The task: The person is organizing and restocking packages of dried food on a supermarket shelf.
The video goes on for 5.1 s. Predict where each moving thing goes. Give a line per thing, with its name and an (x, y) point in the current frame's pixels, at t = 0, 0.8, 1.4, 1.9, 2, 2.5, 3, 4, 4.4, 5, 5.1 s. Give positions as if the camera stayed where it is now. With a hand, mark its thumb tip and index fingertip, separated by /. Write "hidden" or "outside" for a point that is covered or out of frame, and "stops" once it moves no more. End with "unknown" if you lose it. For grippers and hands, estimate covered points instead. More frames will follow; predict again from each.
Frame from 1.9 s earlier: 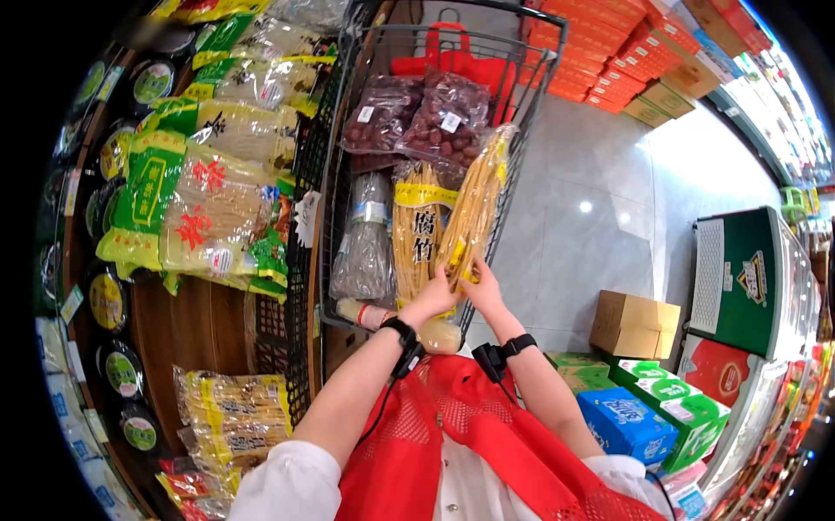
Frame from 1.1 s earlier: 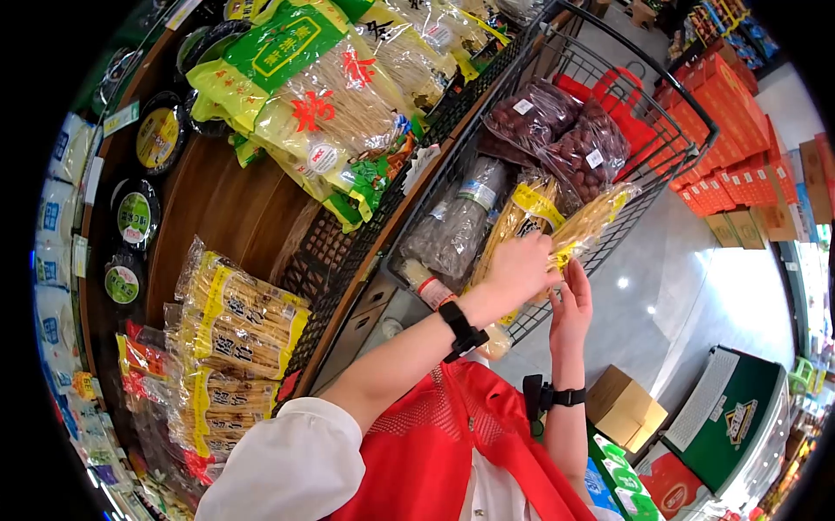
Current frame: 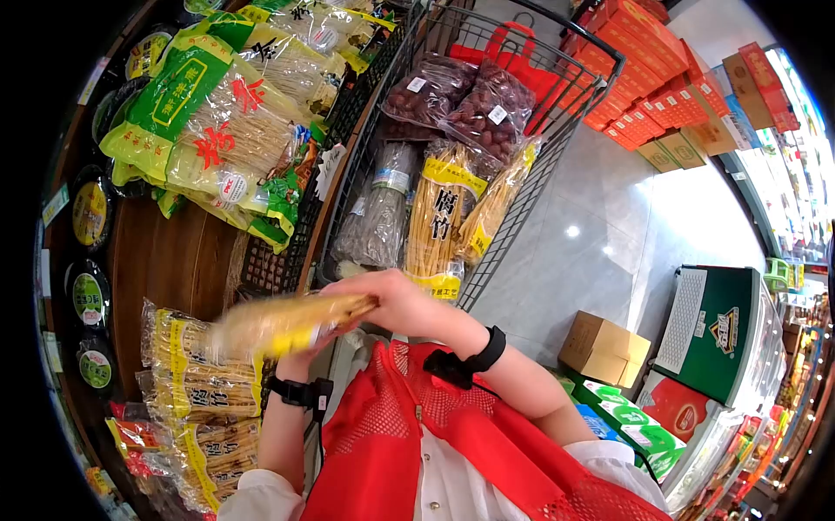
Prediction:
yellow-labelled pack of dried tofu sticks: (290, 326) (244, 298) (236, 340) (212, 274) (212, 269) (194, 276) (216, 289) (196, 288) stops
left hand: (325, 327)/(336, 291) (241, 348)/(238, 334) (192, 376)/(186, 366) (193, 310)/(189, 308) (197, 306)/(191, 304) (195, 303)/(185, 294) (225, 317)/(215, 311) (227, 353)/(221, 341) (216, 362)/(214, 353) (383, 289)/(388, 275) (417, 281)/(420, 266)
right hand: (356, 310)/(330, 285) (235, 328)/(241, 292) (206, 340)/(199, 332) (215, 279)/(211, 263) (217, 278)/(215, 261) (211, 289)/(210, 278) (225, 294)/(223, 278) (203, 319)/(182, 308) (334, 269)/(317, 239) (527, 327)/(537, 307) (545, 332)/(555, 314)

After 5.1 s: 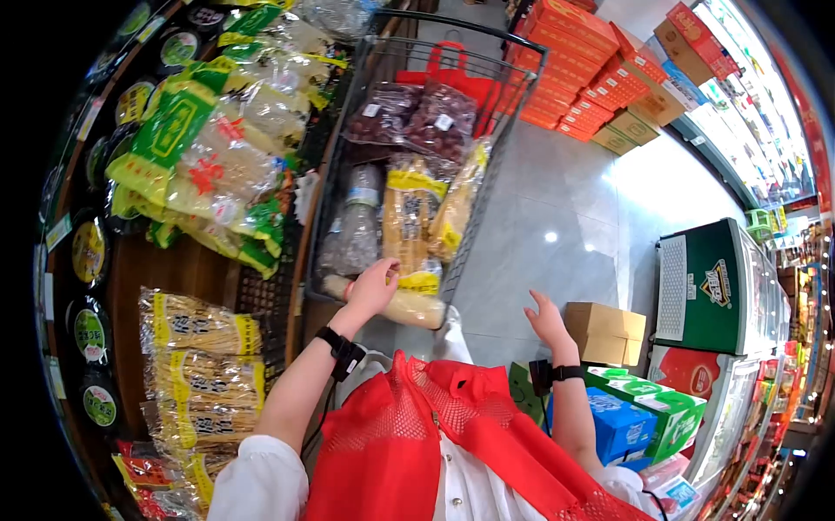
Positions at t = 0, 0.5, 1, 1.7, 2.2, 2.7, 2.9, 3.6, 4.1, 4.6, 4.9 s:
yellow-labelled pack of dried tofu sticks: (461, 199) (465, 198) (468, 212) (383, 255) (371, 257) (261, 294) (249, 334) (262, 384) (218, 323) (225, 332) (200, 335)
left hand: (395, 272)/(396, 260) (449, 240)/(438, 233) (455, 224)/(446, 228) (350, 292)/(332, 284) (358, 282)/(354, 271) (241, 331)/(254, 314) (234, 360)/(244, 348) (236, 394)/(221, 376) (210, 354)/(212, 351) (224, 367)/(228, 366) (205, 359)/(192, 358)
right hand: (527, 306)/(532, 287) (589, 318)/(592, 307) (578, 290)/(577, 278) (530, 282)/(528, 270) (486, 304)/(486, 290) (258, 318)/(265, 300) (242, 350)/(246, 333) (241, 361)/(233, 353) (226, 322)/(219, 308) (231, 329)/(226, 311) (196, 342)/(170, 334)

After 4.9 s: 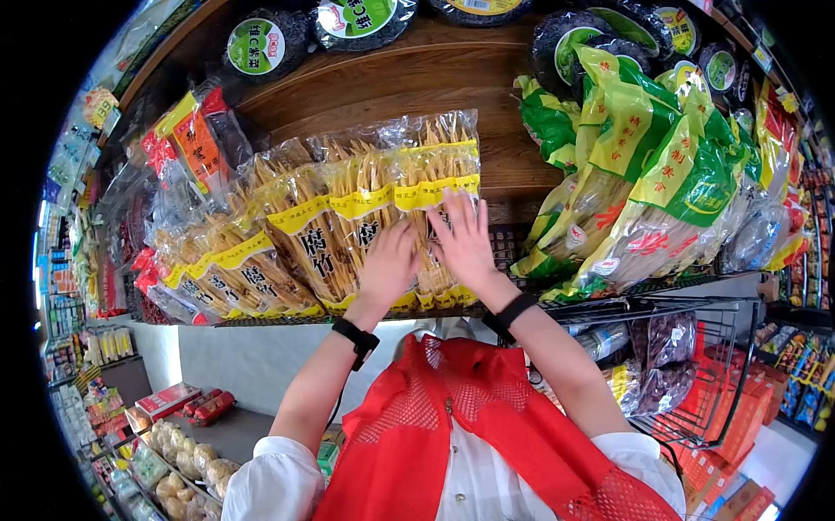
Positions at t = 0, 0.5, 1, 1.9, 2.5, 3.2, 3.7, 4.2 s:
yellow-labelled pack of dried tofu sticks: (620, 388) (620, 388) (620, 388) (620, 388) (586, 406) (628, 474) (569, 483) (340, 428)
left hand: (415, 251)/(408, 226) (417, 246)/(420, 204) (379, 298)/(380, 260) (495, 426)/(521, 414) (579, 387)/(582, 368) (603, 462)/(613, 448) (555, 462)/(564, 444) (330, 413)/(337, 388)
right hand: (436, 239)/(437, 200) (425, 239)/(424, 198) (525, 329)/(547, 308) (499, 499)/(512, 498) outside/(561, 520) (573, 505)/(584, 500) (573, 491)/(583, 461) (364, 440)/(364, 408)

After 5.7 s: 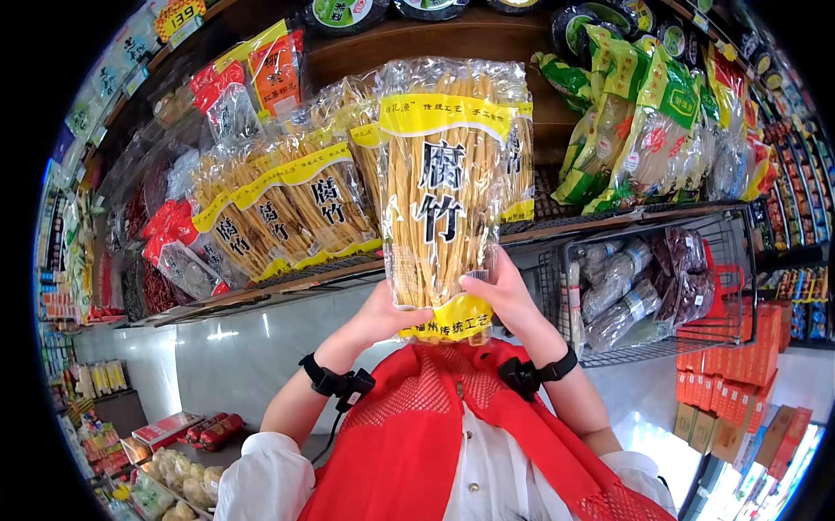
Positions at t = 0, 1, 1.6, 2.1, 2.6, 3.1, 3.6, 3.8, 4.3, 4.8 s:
yellow-labelled pack of dried tofu sticks: (442, 206) (584, 148) (548, 154) (550, 144) stops
left hand: (432, 311)/(436, 272) (545, 175)/(541, 167) (532, 174)/(532, 175) (526, 178)/(524, 174) (471, 205)/(472, 200) (402, 167)/(396, 143) (268, 155)/(264, 134) (261, 141)/(260, 127) (264, 137)/(268, 123) (270, 151)/(266, 146)
right hand: (461, 276)/(471, 238) (592, 162)/(591, 146) (551, 157)/(554, 151) (530, 156)/(527, 116) (532, 145)/(523, 106) (497, 117)/(494, 84) (368, 127)/(359, 103) (324, 119)/(318, 107) (341, 117)/(340, 120) (333, 121)/(326, 122)

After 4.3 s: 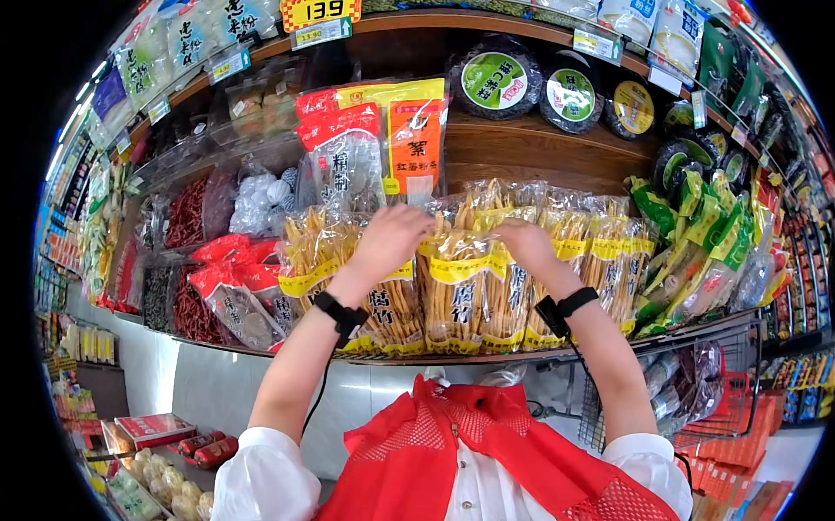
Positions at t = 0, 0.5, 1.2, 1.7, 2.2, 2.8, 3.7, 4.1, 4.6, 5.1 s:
left hand: (423, 233)/(432, 220) (419, 247)/(415, 240) (414, 214)/(409, 209) (475, 202)/(481, 194) (488, 216)/(483, 218) (474, 190)/(473, 175) (572, 228)/(571, 224) (546, 222)/(551, 217) (573, 181)/(581, 173) (539, 192)/(536, 189)
right hand: (501, 233)/(496, 234) (497, 239)/(489, 237) (489, 193)/(489, 188) (542, 212)/(543, 206) (541, 212)/(546, 214) (537, 186)/(538, 180) (602, 222)/(598, 211) (602, 226)/(599, 223) (609, 195)/(602, 190) (595, 194)/(592, 194)

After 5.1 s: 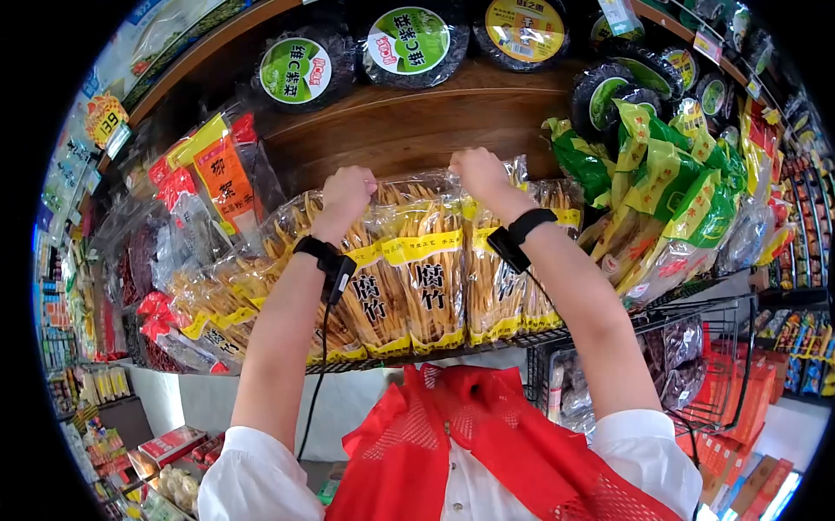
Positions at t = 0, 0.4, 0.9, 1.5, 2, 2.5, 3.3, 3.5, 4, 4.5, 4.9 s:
yellow-labelled pack of dried tofu sticks: (502, 175) (502, 175) (502, 175) (502, 175) (502, 175) (488, 183) (495, 174) stops
left hand: (371, 187)/(371, 182) (477, 214)/(474, 191) (430, 206)/(434, 202) (476, 245)/(475, 239) (425, 175)/(427, 163) (440, 178)/(441, 173) (550, 210)/(546, 204) (540, 198)/(536, 196) (517, 221)/(519, 199) (464, 270)/(479, 229) (407, 330)/(411, 293)
right hand: (461, 165)/(461, 164) (520, 203)/(522, 193) (595, 206)/(595, 202) (522, 206)/(517, 194) (551, 168)/(544, 151) (536, 164)/(539, 161) (604, 219)/(602, 215) (611, 215)/(611, 212) (549, 232)/(549, 205) (493, 262)/(511, 223) (457, 305)/(459, 269)

